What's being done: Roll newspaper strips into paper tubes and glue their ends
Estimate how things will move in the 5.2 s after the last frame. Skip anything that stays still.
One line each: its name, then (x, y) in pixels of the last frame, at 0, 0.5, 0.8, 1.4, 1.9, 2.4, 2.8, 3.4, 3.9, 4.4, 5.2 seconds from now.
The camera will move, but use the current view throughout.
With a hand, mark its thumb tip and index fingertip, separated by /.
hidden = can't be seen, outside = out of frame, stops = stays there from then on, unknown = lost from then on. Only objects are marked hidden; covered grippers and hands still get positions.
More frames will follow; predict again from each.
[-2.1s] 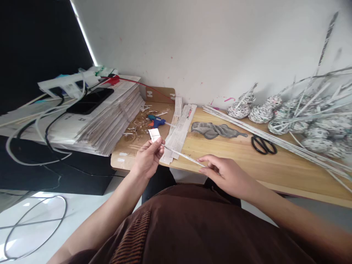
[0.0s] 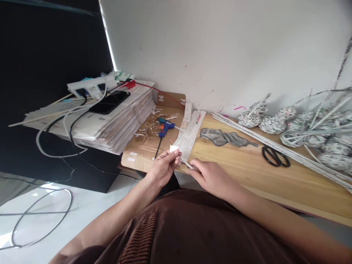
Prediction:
rolled newspaper tube: (190, 166) (190, 164) (190, 164) (190, 164) (193, 165) (217, 190) (200, 166) (218, 190) (195, 167) (203, 176) (179, 167)
left hand: (179, 151)/(178, 151) (180, 152)/(179, 152) (182, 153)/(181, 153) (183, 153)/(182, 153) (183, 153)/(181, 153) (186, 154)/(186, 154) (184, 150)/(183, 150) (184, 152)/(184, 153) (182, 152)/(183, 152) (174, 149)/(176, 149) (158, 144)/(159, 146)
right hand: (188, 170)/(191, 172) (191, 167)/(194, 175) (191, 166)/(195, 174) (192, 166)/(192, 175) (191, 167)/(195, 174) (192, 160)/(193, 173) (197, 169)/(198, 169) (191, 164)/(190, 175) (196, 166)/(193, 177) (184, 150)/(184, 154) (163, 133)/(166, 141)

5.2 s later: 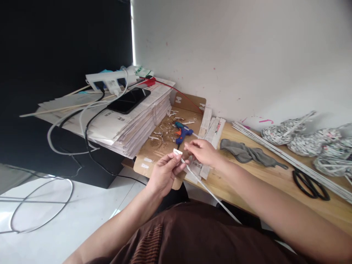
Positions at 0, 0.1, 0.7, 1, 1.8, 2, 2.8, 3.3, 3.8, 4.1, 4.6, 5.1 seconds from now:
rolled newspaper tube: (206, 188) (203, 185) (197, 184) (197, 183) (203, 184) (203, 184) (200, 184) (200, 184) (200, 184) (199, 183) (199, 183) (199, 189)
blue hot glue gun: (184, 131) (183, 131) (188, 128) (193, 119) (214, 146) (212, 149) (209, 154) (207, 157) (206, 159) (206, 159) (211, 152) (193, 127)
left hand: (181, 156)/(180, 157) (176, 154)/(175, 154) (169, 152)/(168, 153) (169, 152)/(168, 153) (175, 149)/(173, 145) (176, 149)/(174, 145) (174, 150)/(171, 147) (175, 151)/(172, 147) (175, 151)/(172, 147) (175, 151)/(171, 147) (174, 151)/(171, 147) (170, 153)/(167, 153)
right hand: (184, 142)/(185, 150) (181, 132)/(185, 144) (186, 130)/(185, 134) (189, 125)/(189, 125) (208, 158)/(208, 166) (205, 162)/(208, 169) (201, 166)/(198, 160) (200, 168)/(198, 159) (200, 170)/(200, 162) (199, 169)/(201, 164) (202, 164)/(204, 162) (193, 123)/(189, 135)

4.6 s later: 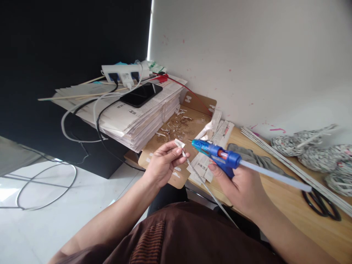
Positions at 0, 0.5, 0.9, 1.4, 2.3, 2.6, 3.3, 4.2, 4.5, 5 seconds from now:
rolled newspaper tube: (205, 186) (206, 191) (200, 187) (207, 187) (214, 174) (216, 176) (214, 181) (177, 172) (225, 179) (216, 162)
blue hot glue gun: (219, 155) (202, 127) (189, 123) (192, 130) stops
left hand: (183, 150)/(179, 145) (178, 152)/(175, 151) (177, 154)/(174, 152) (181, 153)/(179, 152) (204, 167)/(198, 164) (207, 170)/(201, 165) (211, 178)/(202, 172) (168, 171)/(166, 169) (156, 165)/(156, 164) (151, 165)/(154, 163)
right hand: (211, 166)/(213, 164) (203, 124)/(197, 135) (193, 117)/(184, 126) (191, 147)/(192, 157) (216, 180)/(217, 186) (222, 181)/(223, 190) (214, 186)/(211, 181) (181, 175)/(177, 174) (177, 170)/(170, 168) (171, 165)/(165, 164)

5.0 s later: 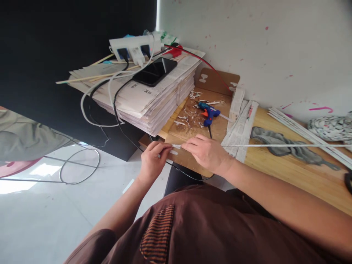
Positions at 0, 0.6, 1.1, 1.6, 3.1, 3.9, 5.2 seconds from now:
rolled newspaper tube: (242, 145) (242, 146) (243, 146) (245, 146) (268, 177) (235, 162) (293, 189)
left hand: (169, 148)/(172, 147) (170, 149)/(173, 149) (172, 149)/(172, 149) (175, 149)/(170, 151) (174, 160)/(175, 161) (227, 143)/(227, 147) (302, 173)/(292, 174)
right hand: (190, 149)/(183, 148) (188, 150)/(183, 150) (192, 151)/(183, 151) (193, 152)/(181, 151) (193, 162)/(193, 164) (238, 169)/(235, 169) (302, 201)/(282, 203)

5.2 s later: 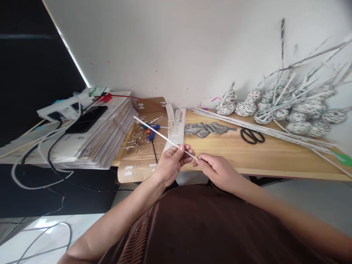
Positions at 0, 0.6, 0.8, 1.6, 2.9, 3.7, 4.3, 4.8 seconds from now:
rolled newspaper tube: (193, 156) (194, 159) (195, 163) (191, 164) (202, 173) (190, 160) (199, 171) (190, 162)
left hand: (185, 145)/(188, 148) (189, 151)/(192, 152) (186, 150)/(190, 152) (183, 151)/(187, 153) (186, 154)/(189, 156) (183, 151)/(185, 153) stops
right hand: (199, 161)/(198, 168) (198, 163)/(202, 172) (198, 162)/(201, 176) (195, 162)/(197, 175) (193, 164)/(198, 177) (190, 162)/(194, 172) (191, 160)/(194, 174) (188, 163)/(193, 171)

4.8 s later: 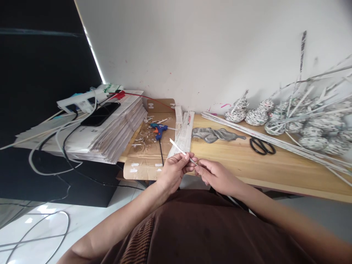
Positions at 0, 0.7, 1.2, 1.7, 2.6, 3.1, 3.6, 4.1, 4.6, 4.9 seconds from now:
rolled newspaper tube: (198, 166) (210, 183) (212, 180) (197, 166) (215, 181) (212, 184) (194, 163) (194, 163) (194, 163) (213, 182)

